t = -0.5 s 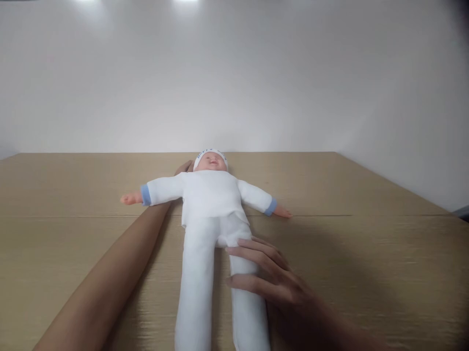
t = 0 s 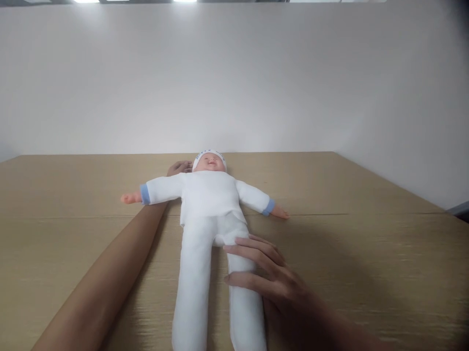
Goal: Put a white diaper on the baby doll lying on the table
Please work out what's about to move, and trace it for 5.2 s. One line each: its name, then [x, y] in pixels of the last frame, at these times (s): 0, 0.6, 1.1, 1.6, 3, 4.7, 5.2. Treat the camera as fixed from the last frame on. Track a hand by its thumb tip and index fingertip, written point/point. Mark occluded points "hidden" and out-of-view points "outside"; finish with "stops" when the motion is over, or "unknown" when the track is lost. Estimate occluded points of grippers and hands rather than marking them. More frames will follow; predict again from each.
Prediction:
left hand: [197, 166]/[197, 165] [169, 169]/[176, 169] [159, 198]/[168, 189] [159, 199]/[167, 193] [145, 198]/[147, 193] unknown
right hand: [258, 272]/[235, 283] [259, 275]/[233, 280] [260, 275]/[228, 277] [260, 276]/[230, 276] [255, 280]/[225, 274] unknown

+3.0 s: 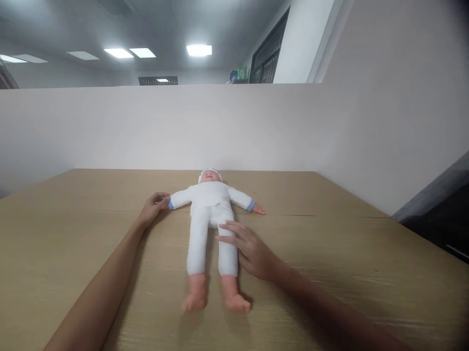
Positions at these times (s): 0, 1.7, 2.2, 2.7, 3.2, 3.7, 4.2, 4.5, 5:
white disposable diaper: hidden hidden outside outside [217, 331] [220, 287] [210, 272] [209, 254] [211, 249]

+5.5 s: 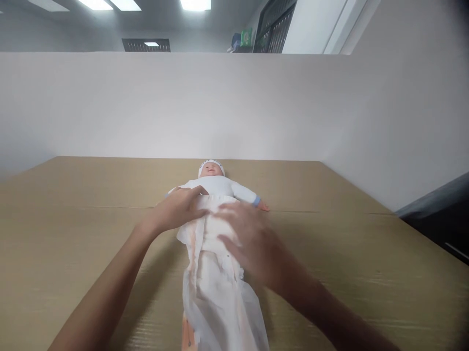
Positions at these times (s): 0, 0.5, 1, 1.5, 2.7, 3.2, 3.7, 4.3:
white disposable diaper: [216, 265] [224, 302] [220, 282] [211, 275] [212, 263] [213, 262] [213, 273] [230, 301]
left hand: [211, 210]/[206, 199] [222, 293]/[241, 273] [209, 285]/[221, 256] [178, 309]/[204, 255] [188, 216]/[196, 211] [186, 218]/[190, 206] unknown
right hand: [224, 233]/[214, 221] [235, 292]/[214, 282] [229, 280]/[220, 266] [237, 271]/[222, 238] [231, 214]/[225, 207] [231, 213]/[229, 212] [227, 226]/[225, 223] [245, 250]/[244, 251]

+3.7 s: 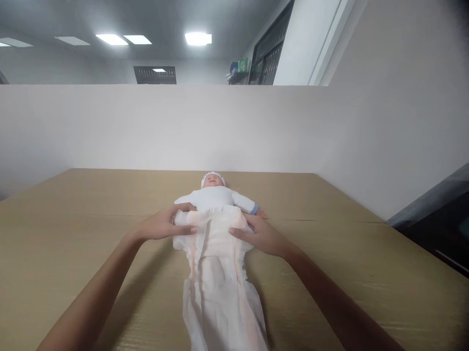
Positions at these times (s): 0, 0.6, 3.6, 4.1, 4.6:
baby doll in white clothes: [214, 200] [214, 200] [212, 214] [212, 213] [212, 209]
white disposable diaper: [218, 271] [233, 295] [258, 286] [269, 304] [280, 321]
right hand: [229, 228]/[228, 227] [245, 249]/[245, 252] [261, 272]/[245, 278] unknown

